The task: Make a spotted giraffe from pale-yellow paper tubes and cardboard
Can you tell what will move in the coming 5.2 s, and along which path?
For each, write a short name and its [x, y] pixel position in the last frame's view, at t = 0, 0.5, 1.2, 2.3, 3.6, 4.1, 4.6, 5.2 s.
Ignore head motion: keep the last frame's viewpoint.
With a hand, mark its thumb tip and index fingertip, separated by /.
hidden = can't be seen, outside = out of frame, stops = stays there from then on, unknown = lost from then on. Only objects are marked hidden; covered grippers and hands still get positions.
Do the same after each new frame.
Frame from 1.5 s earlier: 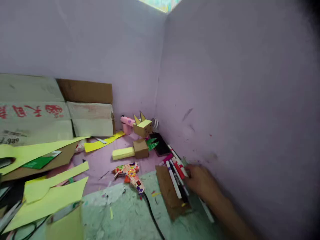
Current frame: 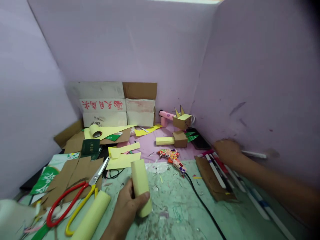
pale-yellow paper tube: [142, 187] [142, 209] [137, 213] [137, 213] [166, 217] [165, 230] [162, 222] [156, 217]
white marker with pink collar: [245, 153] [186, 228] [172, 237] [186, 204] [181, 182] [183, 185] [200, 176] [197, 193]
small white marker cap: hidden [162, 195] hidden hidden [108, 187] stops
left hand: [150, 191]/[145, 180] [152, 207]/[154, 184] [156, 227]/[154, 239] [135, 180]/[132, 171] [169, 212]/[155, 181] [174, 216]/[168, 207] [173, 216]/[168, 209] [170, 210]/[168, 204]
right hand: [211, 148]/[212, 144] [170, 220]/[161, 189] [158, 236]/outside [175, 189]/[171, 181] [166, 195]/[171, 172] [162, 201]/[165, 173] [191, 171]/[177, 165] [182, 184]/[174, 187]

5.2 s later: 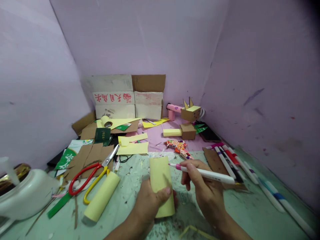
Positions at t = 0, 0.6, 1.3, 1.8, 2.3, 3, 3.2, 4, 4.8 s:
white marker with pink collar: [202, 173] [194, 174] [195, 172] [194, 173] [197, 170] [203, 167] [201, 170] [190, 175] [185, 179]
left hand: [175, 187]/[173, 186] [175, 187]/[173, 186] [176, 187]/[173, 185] [176, 187]/[172, 186] [177, 187]/[172, 184] [176, 188]/[172, 185] [175, 190]/[172, 182] [178, 192]/[175, 182] [180, 192]/[177, 185]
right hand: [188, 164]/[179, 168] [179, 166]/[172, 168] [181, 164]/[174, 166] [178, 166]/[172, 167] [181, 161]/[176, 168] [188, 158]/[181, 164] [187, 161]/[181, 167] [174, 169]/[168, 168] [171, 172]/[164, 174]

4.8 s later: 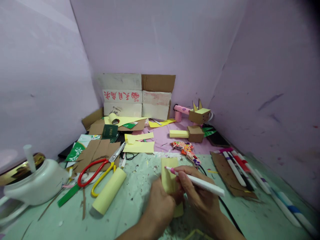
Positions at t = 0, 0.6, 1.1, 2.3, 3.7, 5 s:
pale-yellow paper tube: [170, 184] [171, 185] [169, 183] [167, 178] [168, 170] [168, 168]
white marker with pink collar: [195, 181] [200, 177] [216, 175] [202, 175] [225, 166] [195, 184]
left hand: [188, 194]/[185, 186] [184, 197]/[183, 185] [183, 191]/[176, 180] [181, 185]/[174, 174] [185, 187]/[177, 183] [185, 185]/[180, 185]
right hand: [180, 173]/[173, 174] [184, 169]/[177, 169] [199, 163]/[192, 171] [188, 167]/[185, 180] [212, 155]/[198, 151] [178, 176]/[173, 179]

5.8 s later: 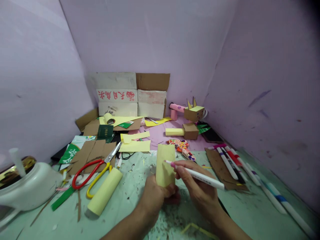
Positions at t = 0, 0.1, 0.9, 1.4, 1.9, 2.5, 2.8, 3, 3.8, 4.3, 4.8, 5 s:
pale-yellow paper tube: [166, 167] [163, 166] [162, 162] [162, 161] [162, 162] [161, 161] [162, 162] [162, 162] [160, 162] [160, 162] [161, 163] [163, 165]
white marker with pink collar: [195, 174] [206, 170] [209, 163] [189, 177] [187, 178] [185, 179] [188, 175] [198, 172] [201, 162] [191, 167] [196, 165] [197, 166]
left hand: [181, 183]/[176, 181] [179, 182]/[174, 179] [173, 179]/[170, 179] [176, 177]/[172, 179] [177, 176]/[173, 180] [176, 177]/[173, 178] [178, 178]/[173, 179] [175, 179]/[171, 178] [172, 181]/[170, 179] [173, 181]/[171, 179] [174, 182]/[172, 180] [176, 185]/[173, 182]
right hand: [180, 165]/[175, 163] [188, 159]/[184, 153] [196, 156]/[187, 153] [177, 171]/[171, 176] [175, 171]/[170, 175] [172, 174]/[170, 183] [176, 169]/[171, 176] [183, 163]/[177, 160] [190, 160]/[184, 162] [179, 166]/[175, 169] [183, 162]/[180, 169] [183, 163]/[181, 169]

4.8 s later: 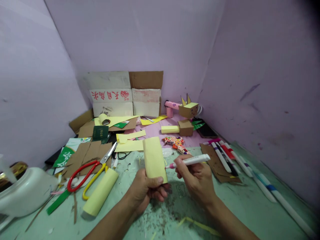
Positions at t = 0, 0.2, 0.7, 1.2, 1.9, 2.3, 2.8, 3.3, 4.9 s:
pale-yellow paper tube: [155, 161] [157, 163] [158, 162] [171, 172] [161, 162] [160, 160] [160, 160] [157, 159] [162, 163]
white marker with pink collar: [189, 161] [190, 161] [197, 154] [189, 160] [200, 162] [190, 167] [189, 168] [190, 171] [182, 158]
left hand: [168, 179]/[167, 177] [170, 181]/[167, 179] [166, 183]/[165, 179] [173, 196]/[175, 180] [172, 179]/[165, 174] [172, 179]/[166, 173] [171, 179]/[165, 172] [170, 176]/[163, 170] [174, 183]/[166, 171]
right hand: [176, 159]/[174, 166] [177, 160]/[175, 166] [184, 148]/[182, 147] [180, 156]/[169, 158] [193, 153]/[181, 157] [175, 164]/[174, 169] [173, 163]/[172, 168] [173, 165]/[173, 173] [171, 158]/[173, 149]

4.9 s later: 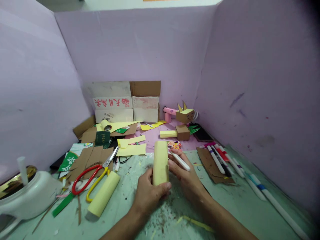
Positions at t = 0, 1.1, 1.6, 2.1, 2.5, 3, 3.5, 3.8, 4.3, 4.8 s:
pale-yellow paper tube: [161, 165] [166, 170] [166, 169] [163, 166] [167, 171] [168, 175] [162, 170] [168, 178] [167, 178] [160, 174]
white marker with pink collar: [179, 160] [179, 161] [180, 160] [181, 157] [181, 158] [183, 159] [185, 154] [183, 157] stops
left hand: [171, 183]/[165, 173] [165, 179]/[180, 180] [163, 175]/[175, 178] [165, 171]/[167, 172] [168, 177]/[172, 177] [172, 181]/[173, 176] [161, 172]/[164, 176] [170, 182]/[173, 183] [172, 187]/[172, 181] [169, 182]/[166, 176]
right hand: [169, 160]/[171, 152] [170, 160]/[164, 153] [172, 158]/[168, 150] [173, 157]/[173, 150] [172, 159]/[171, 149] [172, 161]/[171, 147] [178, 153]/[177, 147] [174, 157]/[174, 150] [172, 158]/[173, 152] [169, 161]/[174, 149]

